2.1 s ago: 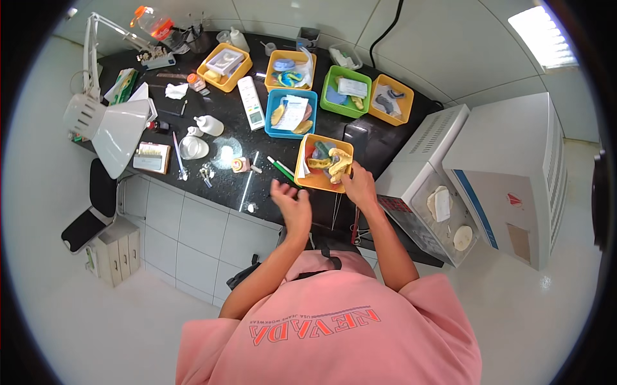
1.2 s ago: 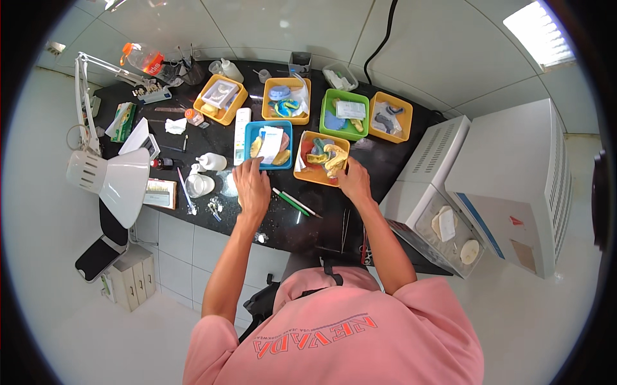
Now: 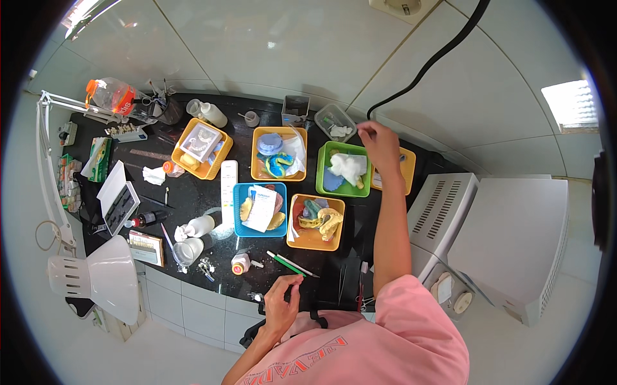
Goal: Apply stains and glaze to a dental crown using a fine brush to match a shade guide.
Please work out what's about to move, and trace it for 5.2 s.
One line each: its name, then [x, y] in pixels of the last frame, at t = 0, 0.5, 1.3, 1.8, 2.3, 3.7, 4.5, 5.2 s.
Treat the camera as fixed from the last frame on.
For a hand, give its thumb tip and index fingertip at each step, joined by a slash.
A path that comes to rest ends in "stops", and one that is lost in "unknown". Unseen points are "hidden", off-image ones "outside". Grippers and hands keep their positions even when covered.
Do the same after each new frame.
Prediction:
beige honeycomb firing tray: [439, 286] [439, 286] [439, 286] [439, 286] [436, 283] [438, 320] [313, 255] [313, 257]
left hand: [296, 283]/[300, 275] [287, 286]/[291, 278] [293, 272]/[294, 255] [353, 302]/[348, 288] [372, 309]/[368, 298] [329, 327]/[331, 325] [261, 334]/[264, 334] [235, 343]/[237, 344]
right hand: [359, 131]/[359, 128] [330, 124]/[334, 126] [313, 226]/[315, 229] [402, 310]/[414, 305] [427, 291]/[446, 279] [457, 326]/[437, 287] [310, 258]/[324, 242] [301, 324]/[305, 315]

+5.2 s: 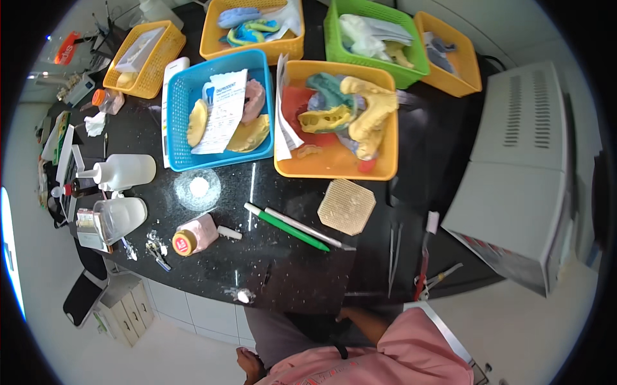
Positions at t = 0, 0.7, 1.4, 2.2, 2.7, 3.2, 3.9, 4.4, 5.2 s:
flat white rectangular cotton pad: [567, 252] [567, 252] [567, 252] [567, 252] [567, 252] [565, 234] [563, 232] [570, 264] [571, 255]
left hand: [242, 346]/[246, 347] [199, 327]/[205, 327] [182, 298]/[182, 291] [276, 261]/[277, 257] [292, 279]/[300, 279] [321, 290]/[323, 288] [477, 330]/[485, 332] [574, 267]/[577, 253] [579, 254]/[580, 240]
right hand: [326, 316]/[331, 303] [302, 297]/[304, 284] [322, 336]/[323, 325] [567, 242]/[568, 242] [577, 297]/[579, 286] [567, 239]/[570, 231] [572, 243]/[573, 232] [576, 247]/[577, 238] [577, 251]/[577, 239]

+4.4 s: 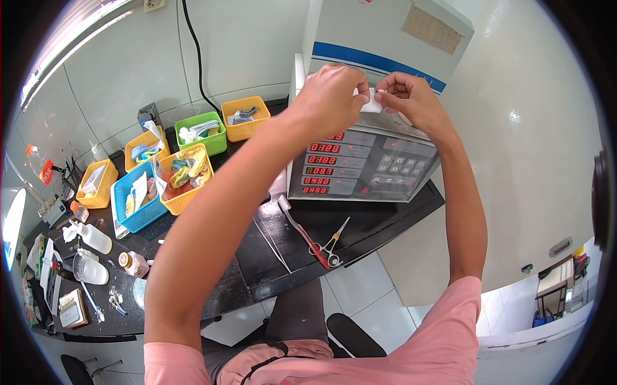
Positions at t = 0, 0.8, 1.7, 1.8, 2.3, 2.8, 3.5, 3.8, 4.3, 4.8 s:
small white cotton piece: hidden [378, 87] [416, 79] [411, 76] [256, 240] [247, 249] [247, 251] [246, 261] [249, 260] [258, 264]
left hand: [364, 94]/[357, 90] [360, 87]/[357, 86] [368, 78]/[363, 78] [364, 77]/[357, 77] [224, 247]/[223, 242] [222, 274]/[220, 272] [238, 270]/[224, 258] [253, 263]/[247, 259] [253, 264]/[249, 260] [258, 262]/[254, 259]
right hand: [376, 93]/[379, 92] [376, 91]/[375, 91] [415, 77]/[413, 76] [411, 81]/[411, 80] [266, 239]/[270, 235] [289, 229]/[288, 225] [256, 253]/[258, 246] [256, 263]/[255, 256] [259, 265]/[259, 259] [265, 258]/[263, 255]

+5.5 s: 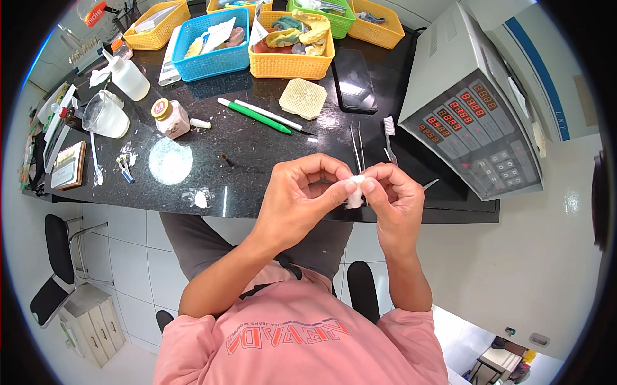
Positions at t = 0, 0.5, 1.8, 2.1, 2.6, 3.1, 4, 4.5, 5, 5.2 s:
small white cotton piece: [355, 190] [350, 172] [345, 167] [350, 166] [344, 167] [348, 162] [345, 164] [347, 167] [344, 166] [340, 172]
left hand: [351, 181]/[348, 179] [349, 171]/[345, 164] [341, 176]/[339, 173] [345, 175]/[344, 172] [339, 176]/[337, 174] [343, 169]/[338, 165] [348, 176]/[346, 167] [347, 174]/[345, 170] [345, 167]/[343, 159] [342, 161]/[341, 161]
right hand: [362, 179]/[357, 177] [351, 179]/[353, 175] [349, 176]/[350, 173] [351, 176]/[350, 170] [350, 176]/[351, 171] [357, 175]/[353, 167] [356, 171]/[355, 169] [351, 173]/[352, 170] [350, 172]/[350, 168] [349, 170]/[348, 166]

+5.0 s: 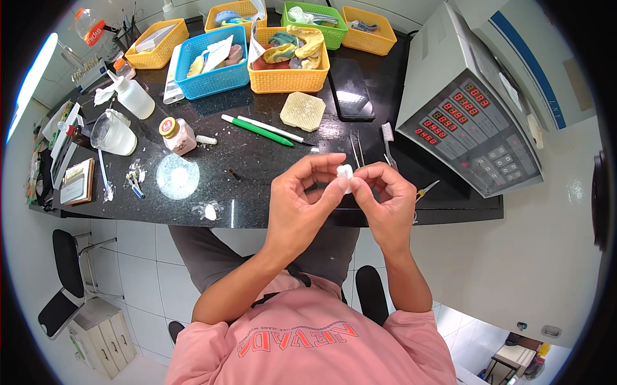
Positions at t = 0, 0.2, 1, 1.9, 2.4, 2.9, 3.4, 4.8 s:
small white cotton piece: [345, 174] [342, 180] [343, 186] [350, 183] [345, 183] [352, 192] [360, 200] [315, 115]
left hand: [346, 175]/[344, 167] [343, 169]/[343, 169] [344, 172]/[341, 169] [344, 168]/[352, 169] [345, 175]/[347, 162] [345, 180]/[348, 171] [360, 196]/[354, 178] [322, 161]/[310, 121]
right hand: [352, 179]/[352, 176] [350, 177]/[349, 174] [342, 184]/[337, 183] [350, 184]/[344, 180] [351, 185]/[349, 184] [426, 259]/[427, 255] [383, 202]/[381, 185] [336, 110]/[336, 103]

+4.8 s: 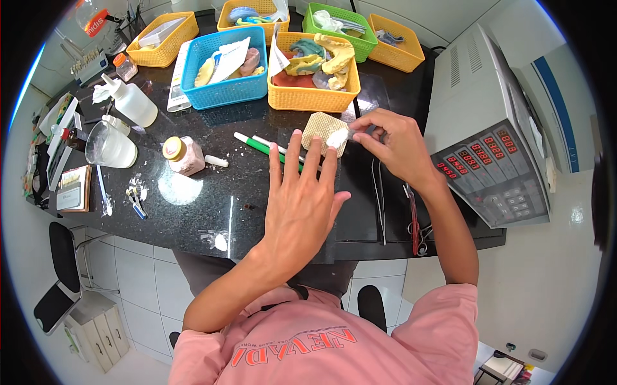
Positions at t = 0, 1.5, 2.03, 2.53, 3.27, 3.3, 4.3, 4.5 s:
left hand: [341, 190]/[332, 147] [335, 186]/[327, 143] [358, 307]/[380, 283] [380, 328]/[410, 318] [287, 233]/[284, 243] [283, 231]/[281, 241] [222, 241]/[222, 234] [217, 247]/[217, 245]
right hand: [359, 135]/[359, 126] [358, 148]/[334, 131] [402, 268]/[398, 256] [397, 285]/[372, 280] [544, 237]/[539, 240] [537, 235]/[533, 238] [409, 181]/[413, 179] [414, 180]/[419, 180]

